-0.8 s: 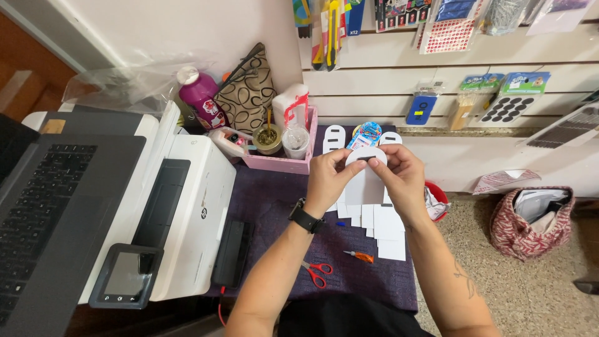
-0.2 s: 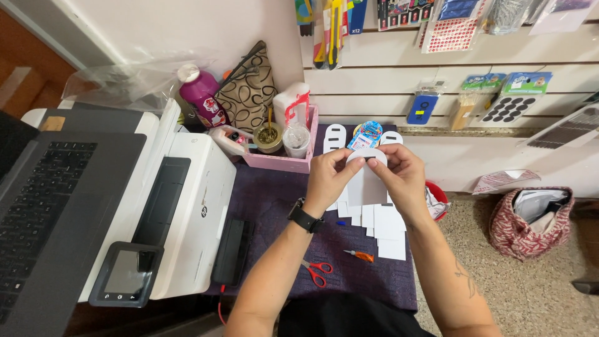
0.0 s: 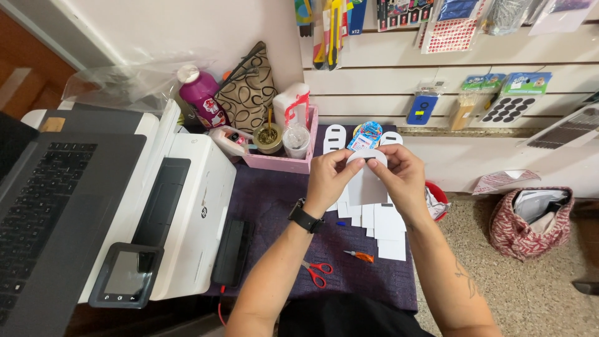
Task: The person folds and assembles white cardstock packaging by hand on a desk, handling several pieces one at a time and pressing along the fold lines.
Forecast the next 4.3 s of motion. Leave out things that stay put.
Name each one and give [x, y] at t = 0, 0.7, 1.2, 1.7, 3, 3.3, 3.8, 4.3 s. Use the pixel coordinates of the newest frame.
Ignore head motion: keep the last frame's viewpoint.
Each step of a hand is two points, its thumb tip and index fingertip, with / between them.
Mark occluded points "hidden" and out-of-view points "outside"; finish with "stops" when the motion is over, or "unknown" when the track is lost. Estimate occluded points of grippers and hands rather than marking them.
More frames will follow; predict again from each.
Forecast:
left hand: [363, 159]/[360, 165] [363, 160]/[360, 165] [363, 162]/[360, 162] [363, 163]/[360, 161] [359, 164]/[357, 163] [362, 171]/[355, 153] [362, 163]/[355, 156] [361, 162]/[355, 166]

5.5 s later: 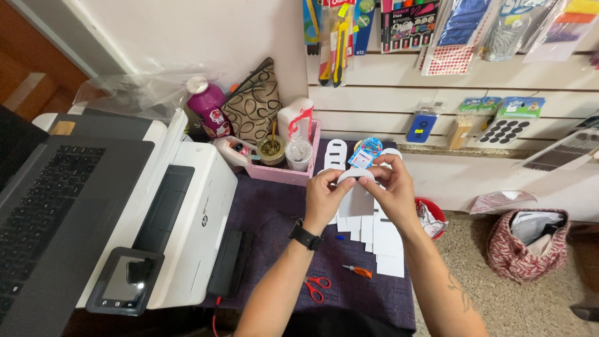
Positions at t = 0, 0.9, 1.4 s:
left hand: [355, 178]/[351, 178] [357, 186]/[341, 168] [358, 187]/[338, 162]

